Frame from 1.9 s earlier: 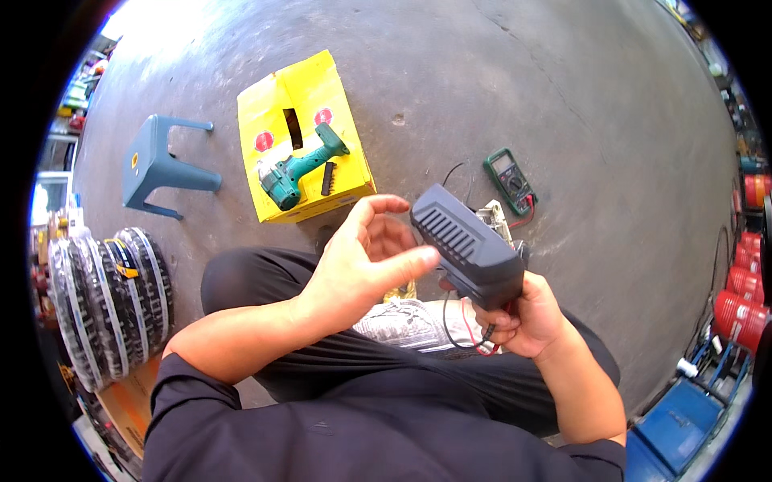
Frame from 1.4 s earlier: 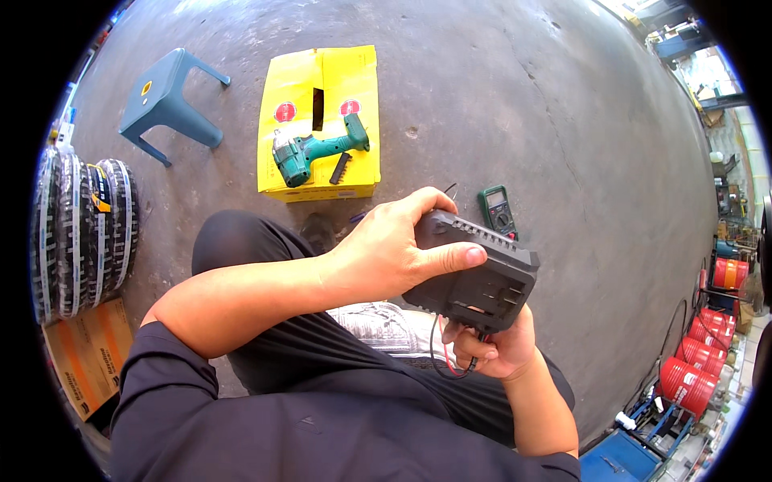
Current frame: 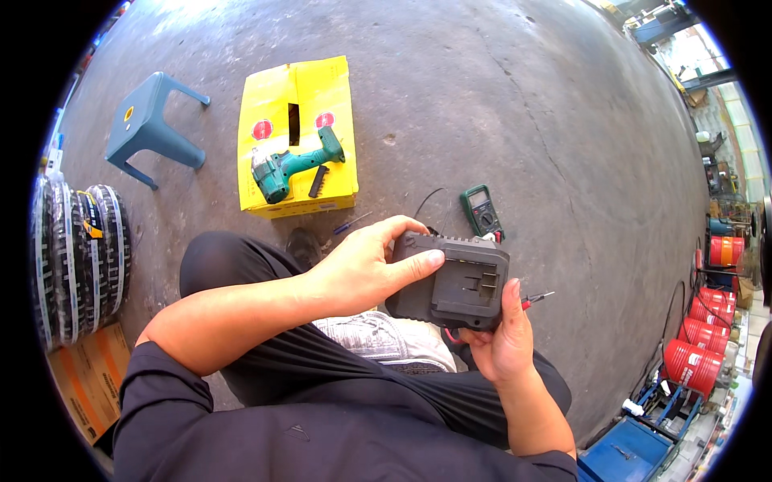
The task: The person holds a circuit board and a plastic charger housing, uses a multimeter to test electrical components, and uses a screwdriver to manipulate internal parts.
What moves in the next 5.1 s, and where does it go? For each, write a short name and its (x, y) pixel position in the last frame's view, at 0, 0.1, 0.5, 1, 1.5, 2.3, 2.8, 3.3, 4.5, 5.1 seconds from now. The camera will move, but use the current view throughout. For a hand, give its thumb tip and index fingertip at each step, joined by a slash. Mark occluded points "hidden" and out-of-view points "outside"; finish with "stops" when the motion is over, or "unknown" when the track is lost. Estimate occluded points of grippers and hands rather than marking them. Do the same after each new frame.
black plastic charger housing: (450, 281) (452, 279) (448, 279) (448, 279) (454, 279) (454, 268) (453, 272) (448, 279) (424, 261) (363, 210)
green circuit board with wires: (487, 237) (486, 237) (479, 235) (470, 232) (463, 229) (450, 224) (446, 230) (443, 235) (485, 258) (409, 215)
red multimeter probe: (530, 301) (531, 299) (523, 293) (506, 297) (499, 298) (508, 297) (508, 287) (500, 269) (477, 344) (495, 253)
black multimeter probe: hidden hidden (544, 297) (543, 300) (552, 301) (557, 311) (555, 283) (544, 261) (442, 364) hidden
left hand: (438, 261)/(425, 241) (440, 267)/(425, 241) (442, 269)/(423, 240) (444, 286)/(429, 238) (446, 292)/(433, 238) (442, 294)/(431, 224) (450, 287)/(426, 233) (450, 281)/(421, 256) (416, 268)/(422, 265) (358, 220)/(356, 213)
right hand: (518, 275)/(477, 278) (521, 276)/(482, 281) (521, 272)/(480, 279) (492, 283)/(458, 279) (496, 287)/(468, 279) (484, 305)/(478, 282) (496, 275)/(473, 266) (491, 253)/(471, 269) (455, 326)/(449, 309) (478, 255)/(468, 266)

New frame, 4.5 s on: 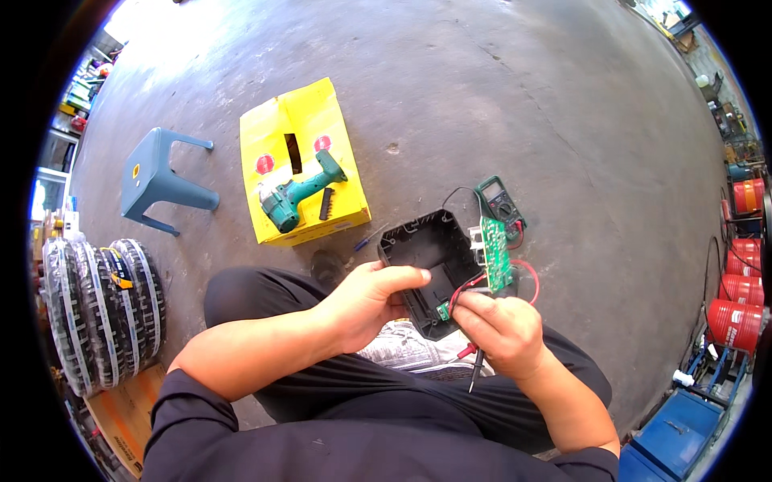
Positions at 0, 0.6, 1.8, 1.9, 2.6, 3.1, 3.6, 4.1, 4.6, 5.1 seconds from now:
black plastic charger housing: (431, 268) (367, 227) (332, 174) (332, 174) (352, 165) (319, 155) (263, 118) (273, 117) (282, 124) (274, 129)
green circuit board with wires: (493, 253) (413, 223) (405, 170) (406, 171) (431, 145) (392, 121) (326, 67) (337, 66) (335, 80) (321, 81)
red multimeter probe: (467, 351) (508, 249) (492, 258) (494, 258) (541, 188) (514, 177) (527, 243) (494, 242) stops
black multimeter probe: (476, 366) hidden (466, 263) (467, 261) hidden hidden (421, 246) stops
black power cord with plug: (452, 194) (452, 194) (452, 194) (452, 194) (452, 194) (452, 194) (452, 194) (452, 194) (401, 252) (390, 111)
left hand: (422, 276)/(430, 271) (363, 237)/(361, 230) (320, 171)/(336, 178) (320, 169)/(336, 177) (339, 180)/(347, 173) (295, 157)/(320, 149) (231, 126)/(266, 111) (233, 124)/(268, 108) (248, 128)/(281, 115) (257, 141)/(280, 132)
right hand: (473, 328)/(463, 311) (497, 250)/(489, 262) (468, 264)/(457, 266) (474, 265)/(463, 267) (518, 188)/(512, 192) (500, 182)/(502, 182) (528, 250)/(534, 252) (442, 269)/(455, 268) (413, 282)/(419, 289) (423, 170)/(432, 173)

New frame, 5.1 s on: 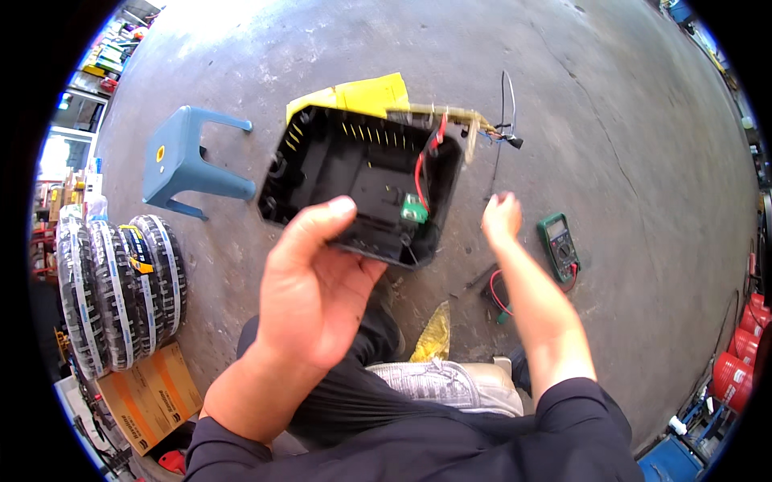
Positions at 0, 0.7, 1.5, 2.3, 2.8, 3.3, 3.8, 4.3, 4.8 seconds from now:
black plastic charger housing: (364, 183) (399, 232) (463, 345) (468, 347) (472, 353) (476, 355) (470, 354) (476, 344) (483, 329)
green circuit board with wires: (446, 122) (460, 203) (513, 351) (515, 370) (516, 370) (512, 384) stops
blue-handled screwdriver: hidden hidden (538, 382) (506, 385) (511, 389) (509, 390) (506, 389) (512, 385) (514, 379)
black power cord with plug: (498, 154) (465, 173) stops
left hand: (339, 204)/(371, 185) (394, 254)/(402, 237) (453, 347)/(466, 332) (455, 323)/(474, 327) (461, 331)/(474, 334) (469, 332)/(470, 337) (469, 318)/(482, 327) (467, 347)/(469, 320) (451, 369)/(454, 299)
right hand: (494, 196)/(501, 199) (437, 256)/(442, 261) (533, 371)/(542, 370) (513, 373)/(519, 375) (516, 369)/(519, 376) (516, 370)/(520, 377) (512, 368)/(515, 377) (518, 369)/(519, 377) (523, 368)/(520, 377)

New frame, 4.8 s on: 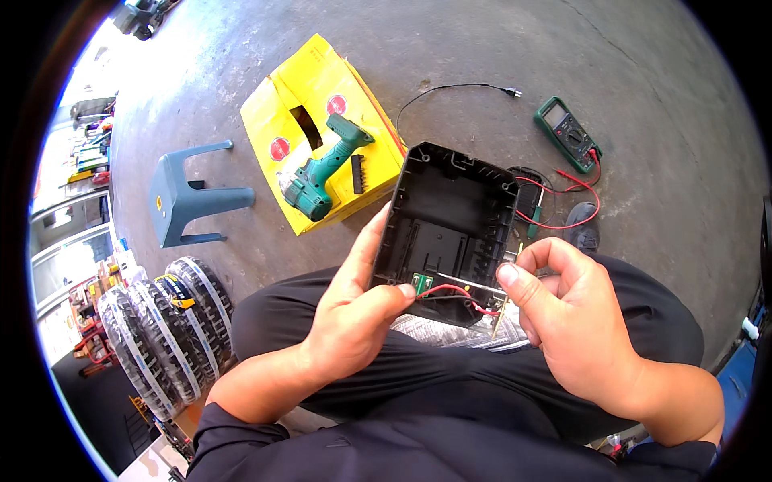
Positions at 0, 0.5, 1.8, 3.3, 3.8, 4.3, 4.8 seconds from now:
black plastic charger housing: (445, 234) (439, 234) (456, 235) (474, 248) (479, 249) (481, 254) (476, 268)
green circuit board with wires: (507, 295) (499, 287) (514, 287) (530, 331) (538, 329) (530, 333) (523, 342)
blue-handled screwdriver: (492, 290) (482, 288) (500, 286) (538, 303) (550, 307) (546, 306) (541, 312)
left hand: (409, 294)/(402, 210) (411, 276)/(407, 234) (431, 289)/(429, 245) (427, 291)/(461, 255) (424, 289)/(463, 255) (428, 281)/(463, 249) (433, 280)/(457, 246)
right hand: (507, 271)/(514, 287) (495, 273)/(504, 283) (508, 269)/(520, 277) (531, 288)/(542, 297) (542, 312)/(552, 305) (538, 308)/(548, 302) (533, 316)/(541, 313)

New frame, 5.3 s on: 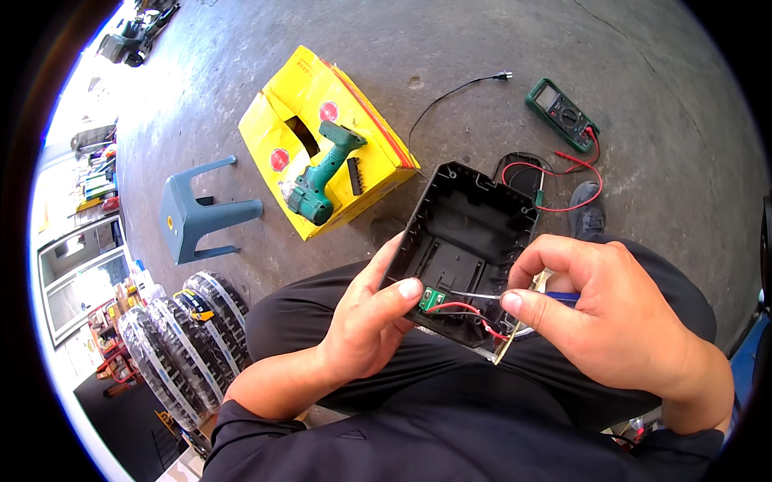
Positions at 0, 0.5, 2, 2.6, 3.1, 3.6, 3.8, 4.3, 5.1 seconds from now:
black plastic charger housing: (462, 254) (445, 251) (457, 283) (449, 274) (443, 277) (436, 276) (413, 250) (428, 195) (268, 155)
green circuit board with wires: (513, 331) (513, 335) (502, 361) (488, 350) (482, 349) (494, 305) (498, 287) (507, 242) (507, 242)
blue-handled screwdriver: (525, 298) (518, 307) (506, 334) (488, 325) (493, 313) (480, 302) (533, 251) (617, 189) (562, 220)
left hand: (418, 282)/(434, 228) (371, 283)/(416, 218) (396, 244)/(450, 252) (391, 244)/(436, 250) (388, 234)/(440, 243) (375, 234)/(424, 255) (349, 223)/(404, 225) (413, 245)/(407, 180) (266, 166)/(272, 168)
right hand: (520, 303)/(529, 295) (512, 316)/(525, 302) (497, 342)/(503, 333) (489, 337)/(498, 331) (484, 327)/(499, 315) (490, 325)/(489, 299) (527, 283)/(531, 235) (593, 179)/(587, 177) (572, 231)/(566, 229)

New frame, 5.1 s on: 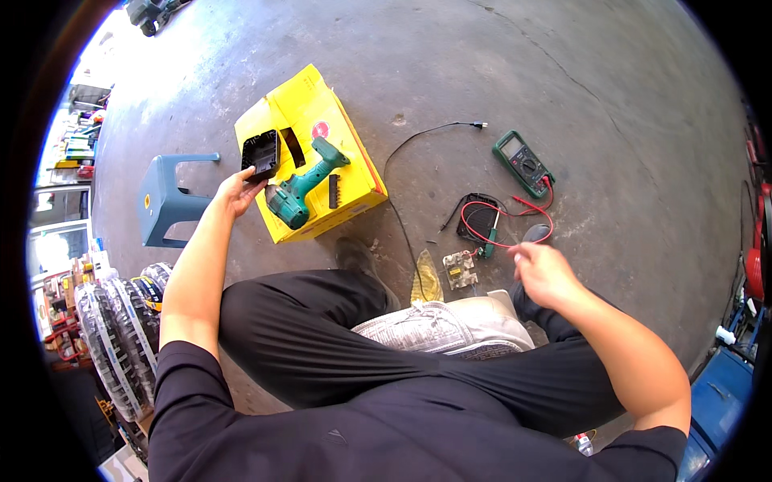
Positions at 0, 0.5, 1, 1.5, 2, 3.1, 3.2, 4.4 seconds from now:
green circuit board with wires: (460, 269) (460, 269) (457, 270) (326, 350) (184, 362) (336, 471) (335, 463) (273, 441)
blue-handled screwdriver: (509, 248) (484, 250) hidden hidden hidden hidden hidden hidden
left hand: (253, 167)/(257, 172) (233, 165)/(227, 166) (239, 151)/(237, 147) (397, 250)/(408, 208) (392, 315)/(400, 264) (433, 276)/(427, 258) (431, 275)/(423, 258) (399, 265)/(384, 269)
right hand: (518, 257)/(513, 257) (483, 260)/(488, 260) (464, 267)/(466, 271) (477, 309)/(465, 304) (431, 286)/(424, 277) (448, 301)/(458, 286) (450, 298)/(460, 284) (456, 266)/(440, 262)

